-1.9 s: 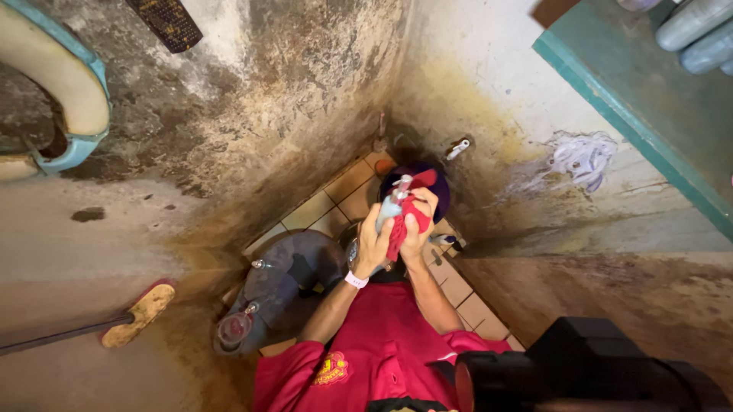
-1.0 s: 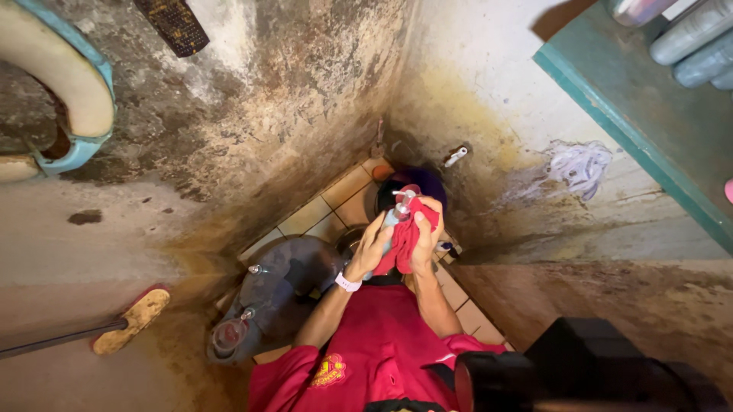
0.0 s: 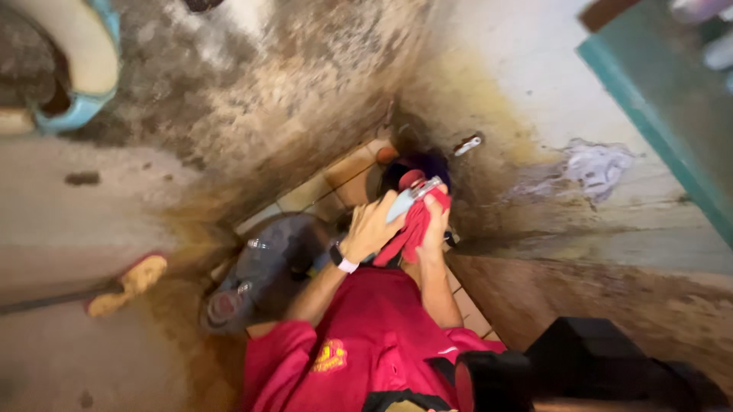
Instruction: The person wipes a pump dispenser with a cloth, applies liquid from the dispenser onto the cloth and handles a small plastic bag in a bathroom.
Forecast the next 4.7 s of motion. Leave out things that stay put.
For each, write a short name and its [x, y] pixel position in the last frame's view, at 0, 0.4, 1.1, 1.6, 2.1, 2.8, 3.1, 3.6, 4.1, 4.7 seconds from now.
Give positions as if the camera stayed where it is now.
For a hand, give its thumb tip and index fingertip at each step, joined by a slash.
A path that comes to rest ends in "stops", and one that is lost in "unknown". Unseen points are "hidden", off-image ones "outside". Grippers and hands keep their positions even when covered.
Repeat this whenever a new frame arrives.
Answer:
red cloth: [415, 229] [429, 219] [431, 233] [422, 213] [441, 210] [436, 222] [439, 209] [447, 219] [439, 223] [417, 214]
whitish pump dispenser bottle: [403, 203] [419, 193] [403, 230] [404, 199] [404, 207] [404, 231] [409, 215] [420, 217] [404, 248] [400, 211]
left hand: [406, 215]/[394, 204] [411, 197]/[411, 185] [418, 229]/[420, 230] [398, 209]/[395, 189] [410, 215]/[399, 195] [410, 235]/[411, 231] [412, 227]/[402, 202] [415, 228]/[412, 206] [404, 233]/[422, 240] [404, 218]/[402, 197]
right hand: [431, 198]/[427, 187] [447, 185]/[436, 180] [445, 214]/[426, 194] [416, 195]/[425, 189] [462, 211]/[452, 192] [439, 212]/[434, 197] [440, 200]/[443, 193] [458, 206]/[458, 204] [438, 212]/[437, 201] [415, 214]/[416, 203]

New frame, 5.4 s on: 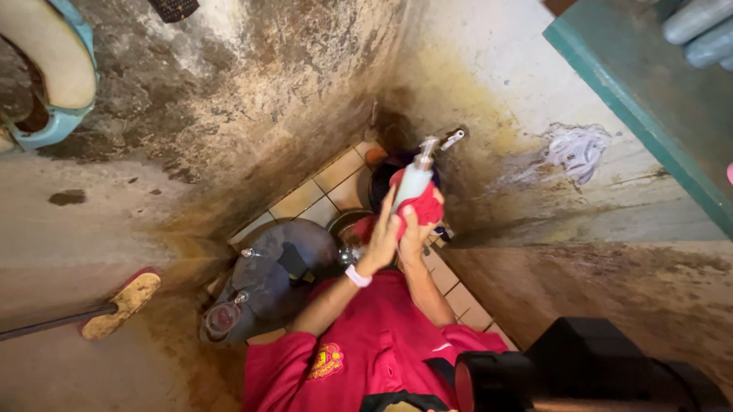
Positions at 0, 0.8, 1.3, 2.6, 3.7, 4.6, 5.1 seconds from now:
red cloth: [421, 207] [399, 206] [393, 224] [391, 251] [416, 209] [410, 224] [415, 219]
whitish pump dispenser bottle: [412, 187] [381, 189] [368, 208] [418, 211] [386, 197] [392, 209] [392, 217]
left hand: [395, 215]/[395, 186] [385, 184]/[395, 176] [348, 194]/[351, 196] [435, 221]/[425, 216] [403, 199]/[398, 188] [380, 203]/[399, 173] [386, 203]/[395, 170]
right hand: [407, 206]/[427, 186] [386, 205]/[396, 181] [395, 207]/[387, 200] [410, 201]/[391, 202] [412, 197]/[410, 200] [402, 227]/[405, 210] [412, 214]/[405, 205]

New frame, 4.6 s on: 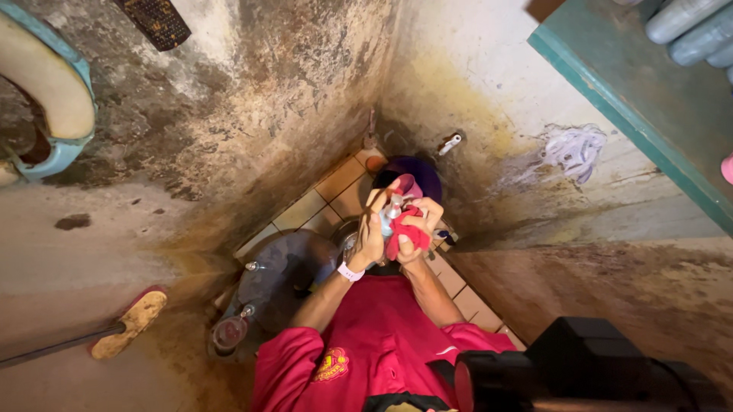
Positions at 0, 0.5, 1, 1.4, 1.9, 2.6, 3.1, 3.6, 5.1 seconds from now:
red cloth: [408, 232] [413, 227] [408, 222] [403, 229] [408, 224] [395, 212] [410, 211] [413, 226] [437, 216]
whitish pump dispenser bottle: [388, 219] [389, 227] [386, 225] [386, 221] [383, 234] [373, 224] [387, 217] [379, 206] [410, 224]
left hand: [375, 214]/[394, 183] [382, 213]/[391, 180] [381, 209]/[386, 179] [378, 210]/[388, 209] [374, 215]/[383, 219] [370, 190]/[381, 209] [380, 197]/[387, 205] [415, 198]/[408, 177] [418, 196]/[433, 188]
right hand: [400, 236]/[402, 219] [409, 223]/[402, 214] [403, 213]/[402, 204] [395, 227]/[397, 215] [401, 217]/[390, 209] [384, 204]/[389, 197] [406, 204]/[405, 196] [433, 201]/[422, 181] [437, 191]/[435, 181]

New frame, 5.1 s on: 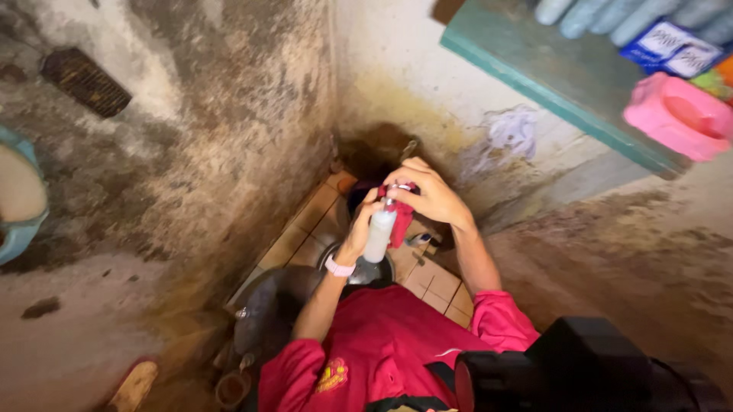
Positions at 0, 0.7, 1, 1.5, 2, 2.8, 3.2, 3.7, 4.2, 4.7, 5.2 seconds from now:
red cloth: [401, 217] [401, 236] [403, 228] [401, 230] [398, 232] [335, 274] [340, 281] [364, 294] [353, 289] [326, 246] [349, 228]
whitish pump dispenser bottle: [380, 232] [547, 99] [634, 27] [618, 14] [602, 27] stops
light blue pump dispenser bottle: [245, 362] [245, 362] [245, 362] [245, 362] [245, 362] [245, 362] [245, 362] [241, 362] [282, 342] [304, 264] [324, 218]
left hand: [379, 203]/[392, 193] [398, 222]/[404, 211] [401, 220]/[404, 209] [398, 221]/[402, 211] [396, 225]/[398, 210] [314, 287]/[304, 269] [206, 360]/[189, 387] [211, 347]/[201, 365] [253, 337]/[253, 338] [293, 255]/[293, 252] [323, 210]/[326, 210]
right hand: [393, 194]/[390, 186] [612, 43]/[614, 36] outside outside outside [341, 242]/[323, 254] [335, 257]/[328, 269] [363, 262]/[350, 268] [354, 260]/[339, 265] [336, 239]/[326, 225] [342, 234]/[341, 206]

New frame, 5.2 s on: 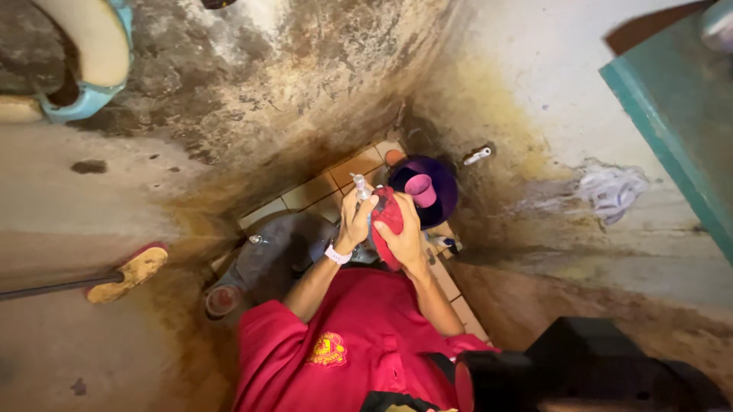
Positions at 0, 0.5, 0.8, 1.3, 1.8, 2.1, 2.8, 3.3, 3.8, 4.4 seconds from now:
red cloth: [387, 223] [404, 240] [449, 206] [419, 215] [405, 217] [404, 218] [407, 235] [415, 212] [415, 217] [426, 213]
light blue pump dispenser bottle: [365, 197] [395, 212] [433, 178] [394, 185] [388, 186] [384, 202] [393, 219] [388, 208] [394, 208] [399, 209]
left hand: [370, 195]/[372, 195] [397, 193]/[402, 191] [411, 220]/[419, 188] [387, 191]/[397, 174] [379, 197]/[387, 178] [376, 204]/[384, 190] [402, 229]/[394, 209] [391, 216]/[386, 193] [396, 209]/[396, 196] [401, 212]/[404, 198]
right hand: [378, 225]/[389, 198] [402, 241]/[394, 211] [423, 212]/[444, 190] [399, 220]/[422, 198] [390, 215]/[406, 196] [397, 219]/[402, 195] [416, 205]/[409, 184] [401, 215]/[409, 195] [416, 223]/[421, 196] [414, 211]/[426, 201]

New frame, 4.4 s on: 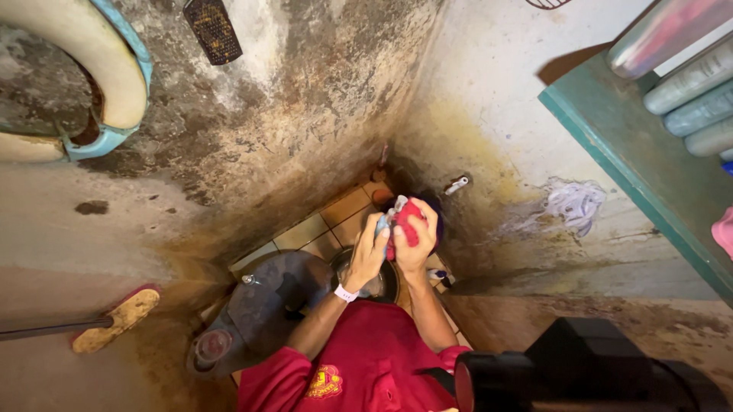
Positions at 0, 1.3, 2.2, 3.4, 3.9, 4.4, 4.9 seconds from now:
red cloth: [408, 225] [410, 234] [417, 244] [413, 236] [418, 244] [417, 239] [410, 241]
light blue pump dispenser bottle: [384, 229] [392, 225] [409, 225] [397, 232] [398, 234] [391, 243] [381, 251]
left hand: [385, 227]/[387, 215] [395, 231]/[384, 214] [412, 240]/[415, 210] [399, 239]/[399, 210] [406, 241]/[404, 214] [401, 249]/[396, 223] [392, 255]/[384, 234]
right hand: [397, 224]/[407, 215] [406, 215]/[404, 210] [436, 222]/[434, 209] [413, 232]/[415, 221] [423, 243]/[423, 231] [417, 244]/[418, 233] [414, 248]/[418, 242]

